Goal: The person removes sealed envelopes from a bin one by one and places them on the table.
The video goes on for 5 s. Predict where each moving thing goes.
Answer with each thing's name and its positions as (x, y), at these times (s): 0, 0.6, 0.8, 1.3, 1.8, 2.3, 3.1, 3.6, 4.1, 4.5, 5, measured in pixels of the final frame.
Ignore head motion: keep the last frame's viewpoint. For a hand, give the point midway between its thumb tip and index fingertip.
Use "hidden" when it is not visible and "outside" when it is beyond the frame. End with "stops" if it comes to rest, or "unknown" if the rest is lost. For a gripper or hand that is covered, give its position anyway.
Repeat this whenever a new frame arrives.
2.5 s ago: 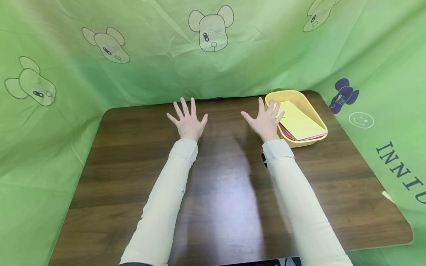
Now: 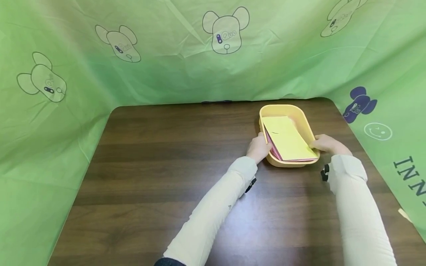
yellow plastic bin: (288, 136) (268, 136) (261, 136) (245, 139) (232, 140) (227, 140) stops
left hand: (271, 142) (252, 136) (244, 136) (228, 141) (214, 142) (208, 141) stops
right hand: (317, 148) (294, 137) (286, 137) (272, 142) (258, 142) (253, 141) (252, 141) (252, 141) (253, 133) (245, 150) (239, 158)

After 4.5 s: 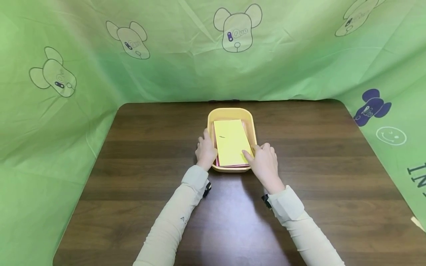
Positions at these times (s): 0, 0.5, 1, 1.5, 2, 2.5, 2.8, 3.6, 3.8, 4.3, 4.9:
yellow envelope: (232, 142) (232, 142) (232, 142) (234, 141) (238, 143) (265, 114) (279, 118) (269, 125) stops
right hand: (253, 150) (247, 159) (248, 160) (250, 158) (263, 149) (289, 134) (301, 136) (288, 144) stops

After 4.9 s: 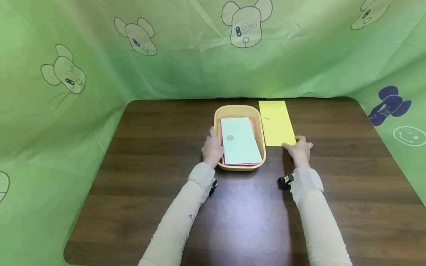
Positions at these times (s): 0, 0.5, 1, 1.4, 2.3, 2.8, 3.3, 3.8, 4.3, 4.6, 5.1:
pale mint envelope: (240, 140) (240, 140) (240, 140) (240, 140) (240, 140) (240, 140) (239, 140) (240, 139) (241, 136) (243, 135) (266, 119)
right hand: (296, 141) (296, 140) (296, 140) (295, 141) (277, 139) (257, 154) (256, 159) (257, 154) (264, 143) (269, 140) (293, 134)

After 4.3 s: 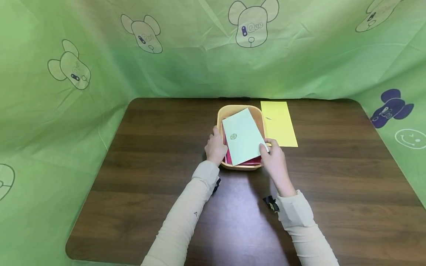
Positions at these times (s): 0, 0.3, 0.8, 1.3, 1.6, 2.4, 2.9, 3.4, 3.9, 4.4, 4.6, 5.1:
pale mint envelope: (244, 136) (246, 135) (270, 119) (302, 127) (315, 127) (313, 126) stops
right hand: (268, 142) (272, 139) (296, 134) (321, 141) (333, 143) stops

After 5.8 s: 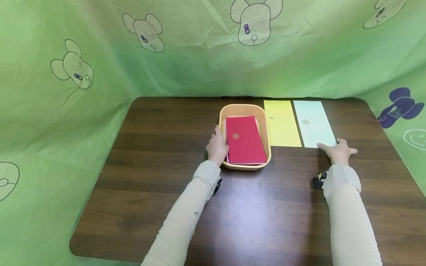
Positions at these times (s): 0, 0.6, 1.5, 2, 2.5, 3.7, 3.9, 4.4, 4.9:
red envelope: (245, 140) (245, 140) (245, 140) (244, 140) (250, 139) (282, 157) (286, 164) (293, 177) (292, 181)

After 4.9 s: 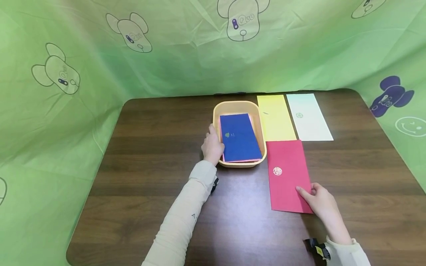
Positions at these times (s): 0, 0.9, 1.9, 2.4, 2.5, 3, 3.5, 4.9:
right hand: (311, 188) (312, 193) (312, 194) (313, 190) (312, 186) (279, 154) (255, 140) (255, 143)

